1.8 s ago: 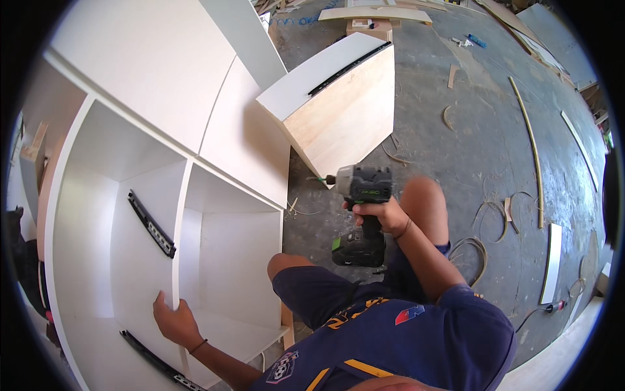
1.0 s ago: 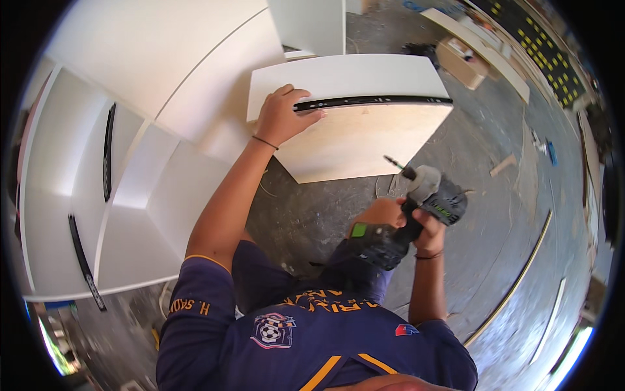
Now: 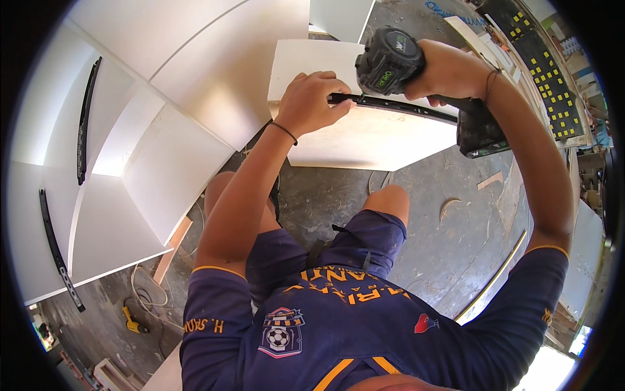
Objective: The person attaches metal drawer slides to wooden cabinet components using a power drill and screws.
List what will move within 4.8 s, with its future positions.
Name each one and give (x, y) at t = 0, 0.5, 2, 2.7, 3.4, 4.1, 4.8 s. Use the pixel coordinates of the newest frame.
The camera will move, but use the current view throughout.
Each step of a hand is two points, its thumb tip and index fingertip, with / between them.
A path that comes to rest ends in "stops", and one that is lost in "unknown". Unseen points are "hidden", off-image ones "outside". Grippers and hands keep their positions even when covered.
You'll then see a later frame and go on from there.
black and green cordless drill: (410, 76) (374, 63) (407, 66) (501, 122) (512, 121) (501, 117) (500, 113)
left hand: (348, 104)/(343, 97) (337, 104)/(333, 95) (362, 97)/(354, 94) (427, 133)/(424, 104) (352, 93)/(348, 92) stops
right hand: (415, 97)/(410, 84) (396, 90)/(398, 89) (420, 87)/(420, 80) (496, 144)/(489, 119) (504, 133)/(503, 122) (497, 131)/(496, 127) (498, 131)/(496, 123)

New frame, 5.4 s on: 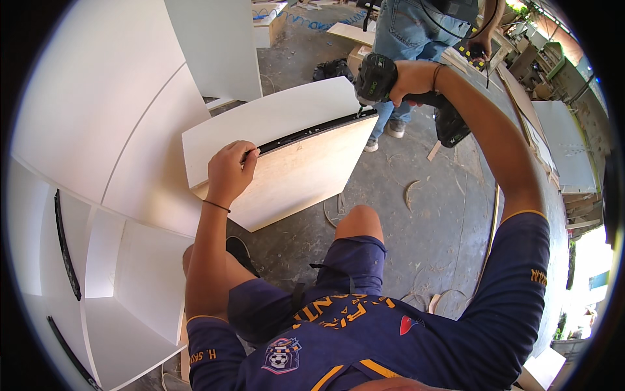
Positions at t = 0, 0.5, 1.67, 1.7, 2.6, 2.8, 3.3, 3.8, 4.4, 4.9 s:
black and green cordless drill: (393, 86) (403, 91) (411, 226) (410, 228) (398, 251) (393, 249) (397, 256) hidden hidden hidden
black ball-bearing drawer slide: (70, 354) (70, 354) (70, 354) (70, 354) (70, 354) (70, 354) (70, 354) (70, 354) hidden (132, 382)
left hand: (255, 151)/(253, 151) (254, 149)/(250, 151) (256, 145)/(242, 152) (255, 145)/(241, 151) (362, 110)/(355, 107) (356, 111)/(352, 111) (162, 207)/(166, 203) outside outside/(109, 387) (214, 365)/(215, 347)
right hand: (399, 104)/(395, 98) (402, 109)/(397, 102) (400, 219)/(405, 216) (398, 221)/(403, 219) (381, 254)/(382, 252) (380, 254)/(383, 254) (379, 253)/(384, 247) (325, 119)/(321, 102) (310, 143)/(303, 125) (208, 322)/(182, 305)

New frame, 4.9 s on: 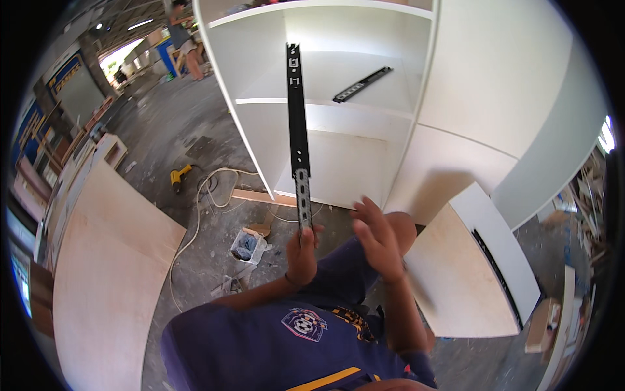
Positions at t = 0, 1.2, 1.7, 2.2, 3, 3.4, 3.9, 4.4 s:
thin black inner slide rail: (501, 279) (501, 279) (501, 279) (514, 276) (430, 352) stops
black ball-bearing drawer slide: (299, 142) (449, 240) (432, 293) (447, 258) (476, 240) stops
left hand: (306, 227)/(319, 230) (438, 231)/(445, 270) (420, 286)/(410, 317) (458, 252)/(455, 266) (487, 221)/(487, 239) (486, 218)/(486, 235) (489, 215)/(489, 232) (490, 215)/(490, 232)
right hand: (361, 226)/(367, 203) (405, 300)/(402, 298) (504, 313)/(517, 301) (508, 329)/(515, 324) outside outside stops

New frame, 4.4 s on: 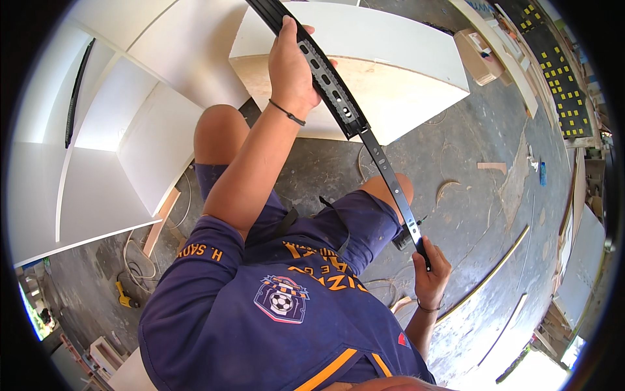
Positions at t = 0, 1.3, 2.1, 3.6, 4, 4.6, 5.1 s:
thin black inner slide rail: (393, 188) (390, 186) (383, 176) hidden hidden hidden hidden
black ball-bearing drawer slide: (306, 49) (301, 47) (314, 60) (314, 80) (295, 83) (225, 12) (116, 71)
left hand: (288, 20)/(311, 33) (281, 14)/(304, 27) (296, 24)/(320, 42) (306, 52)/(329, 77) (289, 61)/(315, 84) outside/(257, 13) (109, 50)/(150, 47)
right hand: (417, 254)/(423, 237) (413, 250)/(420, 232) (405, 243)/(412, 225) (320, 213)/(372, 132) (303, 220)/(317, 148) (268, 184)/(267, 114) (233, 166)/(207, 135)

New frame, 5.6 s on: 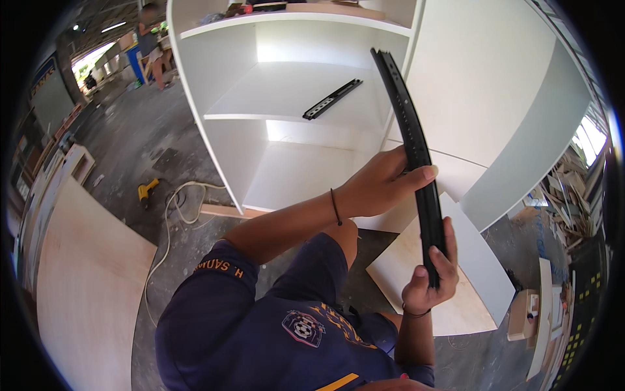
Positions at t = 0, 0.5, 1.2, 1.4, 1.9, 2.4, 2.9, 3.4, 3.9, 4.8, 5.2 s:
black ball-bearing drawer slide: (418, 164) (433, 19) (375, 14) (377, 10) (377, 10) (377, 10) (377, 10) (377, 10) hidden hidden hidden
plastic-wrapped drawer slide pack: hidden hidden hidden hidden hidden hidden hidden hidden (521, 246) (415, 304) (414, 279)
left hand: (431, 167)/(423, 174) (419, 83)/(425, 97) (364, 133)/(374, 143) (364, 143)/(374, 153) (315, 218)/(317, 225) (294, 236)/(294, 248) (297, 225)/(298, 237) (335, 205)/(339, 212) (507, 211)/(514, 233) (409, 316)/(407, 313) (414, 286)/(412, 287)
right hand: (423, 267)/(434, 243) (454, 46)/(455, 35) (363, 16)/(381, 8) (366, 20)/outside (535, 10)/(536, 10) unknown

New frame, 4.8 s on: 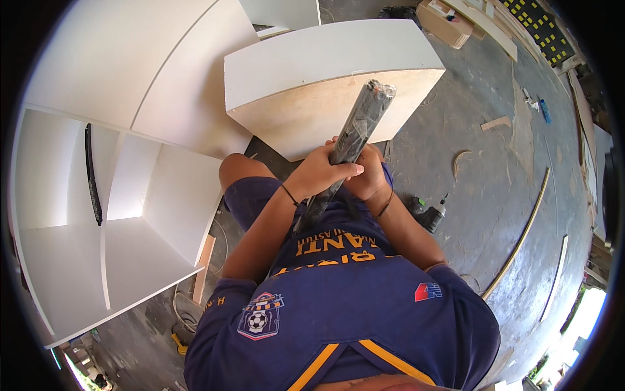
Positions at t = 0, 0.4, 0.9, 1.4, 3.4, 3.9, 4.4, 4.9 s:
plastic-wrapped drawer slide pack: (347, 152) (312, 143) (289, 139) (279, 139) (228, 115) (169, 136) (250, 130) (252, 142)
left hand: (357, 170)/(353, 166) (320, 150)/(322, 148) (278, 129)/(296, 144) (262, 127)/(286, 141) (207, 85)/(225, 95) (91, 108)/(131, 91) (205, 108)/(248, 102) (246, 123)/(250, 126)
right hand: (354, 139)/(335, 140) (351, 164)/(347, 154) (335, 149)/(333, 146) (300, 129)/(298, 122) (290, 173)/(292, 169) (338, 151)/(333, 151) (265, 164)/(282, 159) (277, 163)/(292, 166)

